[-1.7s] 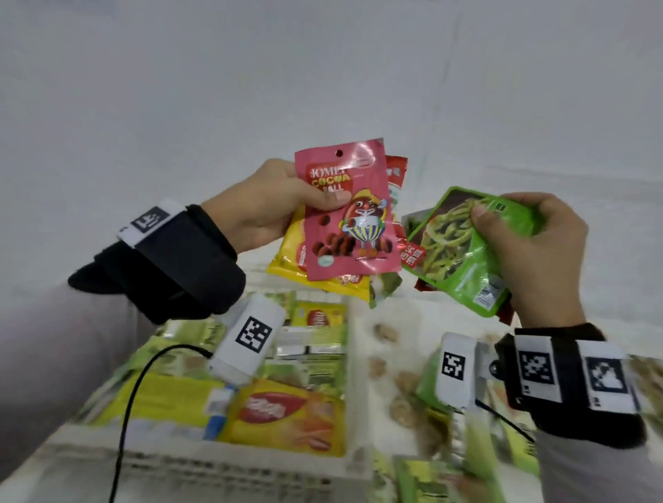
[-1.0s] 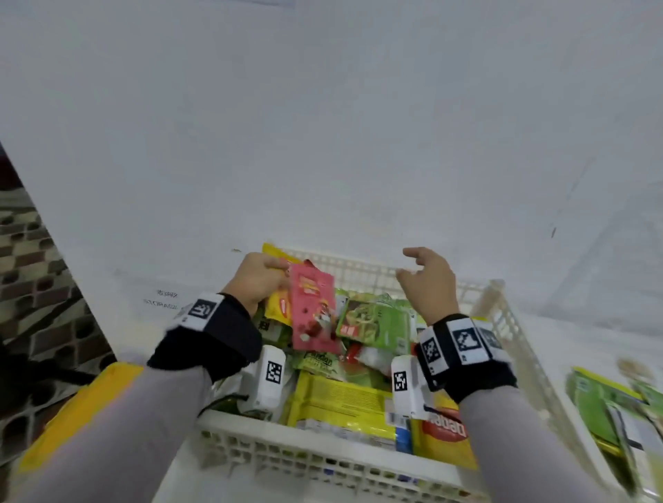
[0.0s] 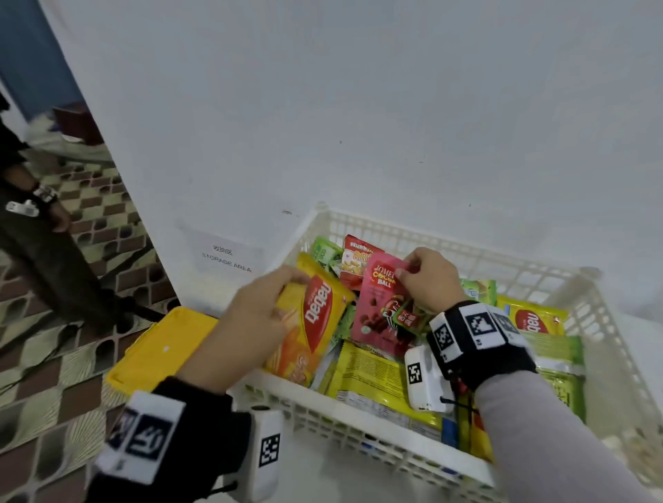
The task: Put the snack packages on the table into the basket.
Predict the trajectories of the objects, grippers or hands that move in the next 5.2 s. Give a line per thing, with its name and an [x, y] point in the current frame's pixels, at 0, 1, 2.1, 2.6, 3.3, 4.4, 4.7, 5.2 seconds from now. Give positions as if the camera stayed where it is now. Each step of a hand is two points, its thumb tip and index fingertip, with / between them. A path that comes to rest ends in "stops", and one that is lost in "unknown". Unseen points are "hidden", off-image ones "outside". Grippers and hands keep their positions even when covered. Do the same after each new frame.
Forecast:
pink cocoa ball pouch: [380, 304] [346, 357] [348, 364] [330, 367] [356, 373] [366, 369] stops
yellow Nabati wafer pack: [309, 319] [310, 324] [310, 330] [306, 319] [311, 329] [306, 356] stops
small red nut packet: [357, 261] [357, 261] [357, 261] [357, 261] [357, 261] [368, 267] [367, 248] [412, 248]
green vegetable snack pouch: [460, 308] [460, 308] [460, 308] [460, 308] [460, 308] [468, 292] [472, 346] [459, 409]
left hand: [277, 314]/[314, 281] [297, 343]/[316, 319] [302, 348]/[323, 300] [301, 349]/[322, 309] [330, 351]/[334, 328] [351, 268]/[365, 235] [362, 244]/[372, 215] [407, 241]/[415, 220]
right hand: [395, 266]/[401, 268] [348, 349]/[342, 311] [365, 373]/[355, 374] [338, 409]/[312, 327] [332, 351]/[323, 336] [475, 280]/[486, 263] [466, 311]/[447, 307] [449, 401]/[435, 360]

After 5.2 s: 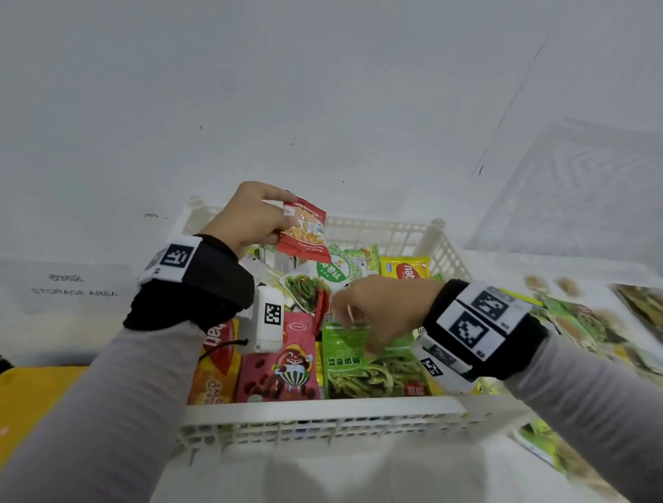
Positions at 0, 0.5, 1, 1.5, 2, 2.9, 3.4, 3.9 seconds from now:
small red nut packet: [304, 229] [345, 223] [426, 322] [453, 372] [456, 367] stops
red and white snack packet: [345, 313] [345, 313] [367, 308] [353, 311] [347, 300] [357, 312] stops
green and white pea packet: [321, 278] [321, 278] [321, 278] [321, 278] [321, 278] [328, 268] [287, 250] [278, 253]
left hand: [297, 223]/[300, 201] [336, 239]/[330, 193] [365, 327]/[390, 294] [345, 323]/[361, 289] [341, 311]/[333, 283] [306, 288]/[300, 259] [258, 222]/[272, 222] [238, 250]/[244, 236]
right hand: [363, 358]/[344, 328] [400, 243]/[392, 243] [434, 311]/[407, 289] [435, 375]/[422, 349] [415, 310]/[415, 309] [368, 309]/[364, 298] [341, 248]/[334, 249] [298, 288]/[293, 276]

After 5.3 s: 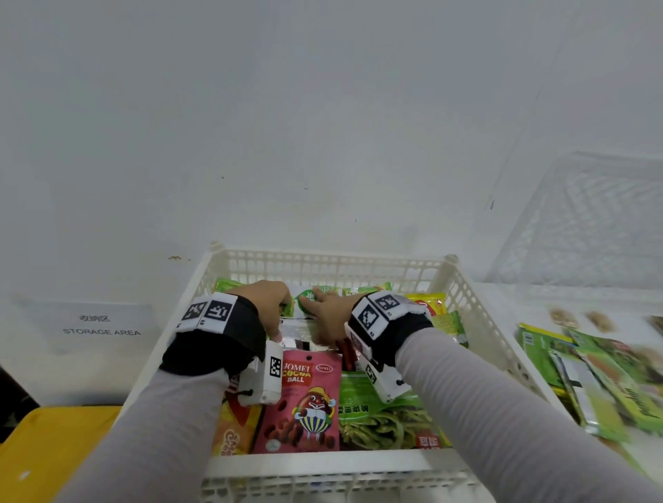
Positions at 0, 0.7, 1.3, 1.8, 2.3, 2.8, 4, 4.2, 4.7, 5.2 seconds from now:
green Pandan wafer packet: hidden hidden outside [616, 456] [592, 440] [595, 425] outside outside [421, 286] [328, 315]
green Pandan wafer packet: hidden hidden outside outside [590, 501] [613, 476] outside outside [434, 324] [392, 325]
green Pandan wafer packet: hidden hidden hidden [624, 390] [624, 390] [621, 390] outside outside [483, 196] [377, 311]
green and silver wafer packet: hidden outside outside outside outside hidden outside outside [562, 300] [472, 366]
green vegetable snack pouch: hidden hidden [599, 354] [599, 354] [599, 354] [590, 346] [628, 267] [648, 240] [448, 244] [405, 310]
white Popo snack packet: hidden hidden hidden [656, 394] [656, 394] [639, 385] outside outside [514, 277] [402, 346]
left hand: [280, 337]/[287, 300] [365, 250]/[382, 247] [648, 386]/outside [569, 485]/[618, 469] [555, 454]/[593, 455] [562, 473]/[617, 454] [644, 330]/outside [638, 329]/outside [427, 291]/[426, 276] [309, 282]/[326, 285]
right hand: [315, 331]/[303, 298] [405, 269]/[389, 248] outside outside outside [650, 400]/[597, 354] outside outside [515, 249]/[505, 258] [410, 269]/[393, 267]

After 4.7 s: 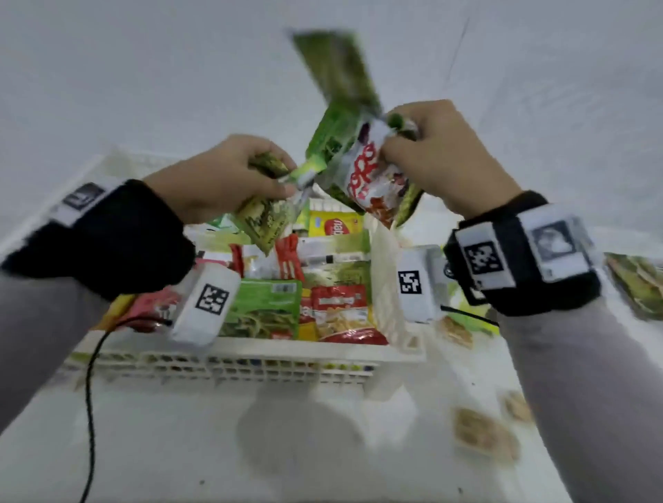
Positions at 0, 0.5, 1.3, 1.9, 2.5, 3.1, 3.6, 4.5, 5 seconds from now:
green Pandan wafer packet: [285, 187] [219, 222] [179, 199] [126, 211] [116, 213] [100, 191] stops
green Pandan wafer packet: [264, 218] [234, 221] [194, 224] stops
green Pandan wafer packet: [337, 71] [276, 223] [273, 209] [141, 212] [129, 203] [132, 189] stops
green and silver wafer packet: [406, 197] [306, 264] [306, 264] [306, 264] [306, 264] [306, 264] hidden hidden hidden
green vegetable snack pouch: [337, 145] [319, 227] [319, 227] [319, 227] [305, 225] [287, 222] [216, 198] [202, 209] [146, 156]
white Popo snack packet: [373, 174] [271, 248] [271, 248] [271, 248] [271, 248] [271, 248] [271, 248] [271, 248] [291, 260]
left hand: [293, 193]/[294, 176] [200, 187]/[218, 192] [184, 189]/[213, 185] [107, 225]/[140, 198] [136, 217]/[158, 185] [274, 229]/[279, 210] [207, 211]/[212, 201] [197, 206]/[223, 190] [304, 253]/[302, 238]
right hand: [386, 144]/[378, 156] [313, 180]/[294, 176] [297, 208]/[290, 202] [164, 236]/[167, 206] [183, 197]/[191, 184] [316, 223]/[332, 216] [254, 207]/[269, 186] [264, 197]/[258, 184] [332, 235]/[329, 233]

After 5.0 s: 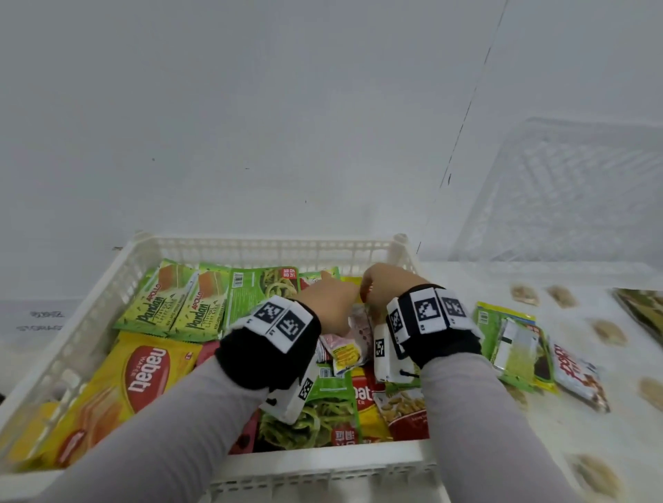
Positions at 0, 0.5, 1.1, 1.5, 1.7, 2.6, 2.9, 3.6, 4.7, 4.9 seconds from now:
red and white snack packet: [311, 342] [311, 342] [311, 342] [311, 342] [311, 342] [340, 270] [343, 324] [328, 338] stops
green and silver wafer packet: hidden [373, 324] [368, 287] [367, 295] [373, 275] [388, 307] stops
white Popo snack packet: [349, 342] [329, 322] [331, 284] [341, 287] [341, 284] [318, 293] stops
left hand: [349, 327]/[344, 311] [338, 298]/[328, 296] [328, 296]/[328, 268] [320, 292]/[343, 280] [320, 301]/[344, 278] [320, 254]/[305, 257] [299, 312]/[297, 264] [298, 304]/[281, 266] [293, 337]/[293, 272] [298, 335]/[297, 274]
right hand: [372, 303]/[366, 300] [378, 305]/[369, 299] [392, 253]/[380, 244] [368, 266]/[364, 263] [363, 306]/[364, 290] [347, 245]/[344, 261] [350, 308]/[338, 303] [349, 295]/[332, 274] [317, 316]/[319, 281] [314, 311]/[322, 275]

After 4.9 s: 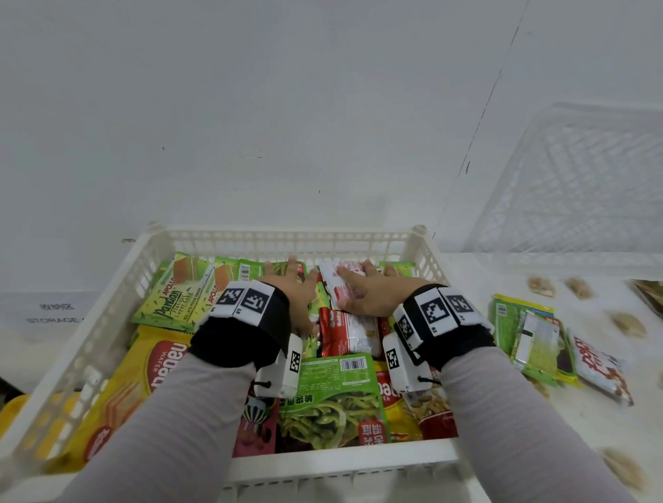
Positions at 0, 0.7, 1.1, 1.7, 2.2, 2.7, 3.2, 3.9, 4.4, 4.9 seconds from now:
white Popo snack packet: [601, 368] [601, 368] [601, 368] [601, 368] [576, 365] [632, 345] [633, 343] [653, 331] [592, 234] [332, 318]
bunch of yellow and green packets: [534, 340] [534, 340] [534, 340] [534, 340] [561, 335] [528, 324] [543, 331] [541, 308] [403, 253] [258, 278]
left hand: [317, 329]/[313, 267] [309, 327]/[308, 266] [329, 314]/[320, 296] outside [589, 344]/[562, 319] [562, 337]/[534, 312] [570, 347]/[548, 346] [563, 286]/[557, 288] [420, 244]/[413, 252] [259, 263]/[255, 270]
right hand: [333, 304]/[339, 268] [340, 296]/[339, 270] [339, 294]/[336, 260] outside/[617, 311] [588, 394]/[566, 352] [638, 340]/[620, 342] [637, 335]/[616, 332] [656, 337]/[638, 320] [583, 226]/[576, 214] [335, 310]/[324, 309]

